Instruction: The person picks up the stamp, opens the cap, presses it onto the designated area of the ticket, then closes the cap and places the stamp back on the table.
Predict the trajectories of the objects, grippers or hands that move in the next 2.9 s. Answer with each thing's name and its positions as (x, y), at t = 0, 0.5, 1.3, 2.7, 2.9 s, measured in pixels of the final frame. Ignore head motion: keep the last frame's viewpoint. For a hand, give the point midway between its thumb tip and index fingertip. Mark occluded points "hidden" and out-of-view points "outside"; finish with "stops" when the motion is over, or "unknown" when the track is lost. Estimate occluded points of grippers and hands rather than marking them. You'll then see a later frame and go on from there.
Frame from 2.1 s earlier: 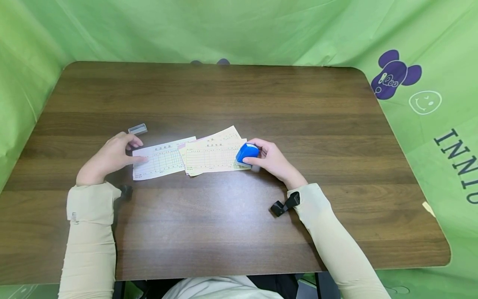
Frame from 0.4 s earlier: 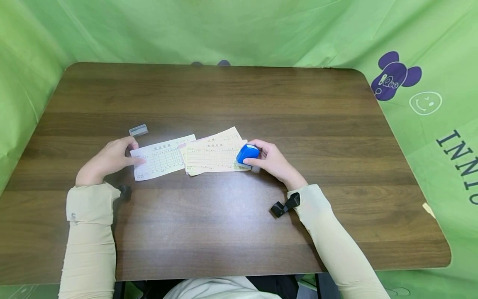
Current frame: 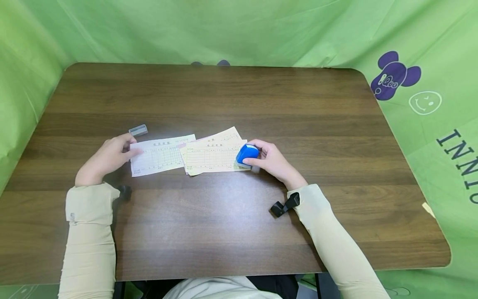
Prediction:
white paper ticket: (163, 155) (158, 145) (157, 120) (190, 137) (192, 134)
left hand: (152, 150) (144, 137) (139, 123) (175, 135) (177, 131)

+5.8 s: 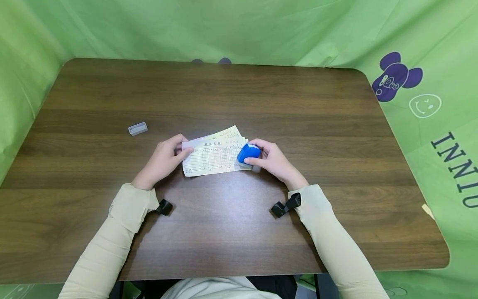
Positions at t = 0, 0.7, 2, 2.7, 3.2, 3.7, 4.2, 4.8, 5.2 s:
blue stamp: (249, 153) (246, 155) (244, 156) (244, 156) (244, 157) (245, 157) (244, 157) (243, 159) (242, 160)
left hand: (203, 149) (203, 149) (203, 149) (202, 148) (204, 149) (213, 157) (214, 161) stops
right hand: (257, 154) (253, 157) (253, 158) (253, 158) (253, 158) (253, 158) (253, 158) (252, 160) (250, 162)

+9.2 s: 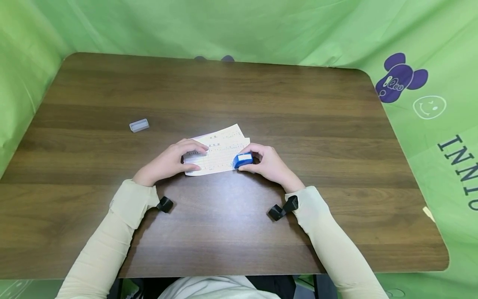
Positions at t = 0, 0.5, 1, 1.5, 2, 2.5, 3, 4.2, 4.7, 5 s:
blue stamp: (243, 160) (243, 159) (246, 156) (246, 152) stops
left hand: (217, 163) (217, 163) (216, 163) (215, 163) (216, 163) (214, 156) (199, 141) (162, 124) (155, 124) (151, 125)
right hand: (251, 163) (252, 162) (254, 158) (256, 154) stops

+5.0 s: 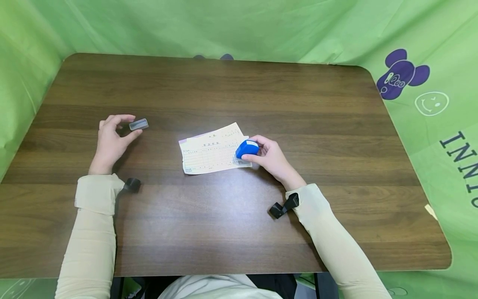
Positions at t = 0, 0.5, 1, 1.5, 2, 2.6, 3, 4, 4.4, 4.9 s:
clear plastic stamp cap: (138, 125) (138, 125) (138, 125) (138, 124) (137, 123) (141, 122) (151, 122) (175, 130) (185, 134) (196, 142)
left hand: (151, 124) (149, 126) (148, 127) (147, 127) (148, 122) (151, 120) (160, 120) (185, 127) (198, 133) (209, 143)

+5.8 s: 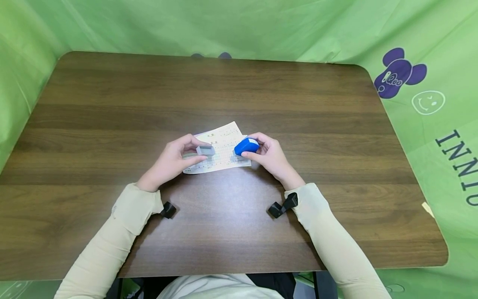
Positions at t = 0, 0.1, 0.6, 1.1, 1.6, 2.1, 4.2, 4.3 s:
blue stamp: (246, 147) (246, 147) (245, 148) (242, 150) (239, 152) (235, 155) (232, 160) (232, 160)
clear plastic stamp cap: (205, 150) (207, 151) (213, 155) (218, 160) (220, 162) stops
left hand: (218, 154) (219, 155) (226, 160) (230, 164) (232, 166) (234, 167) stops
right hand: (256, 147) (256, 147) (255, 148) (252, 150) (248, 153) (244, 156) (240, 161) (240, 162)

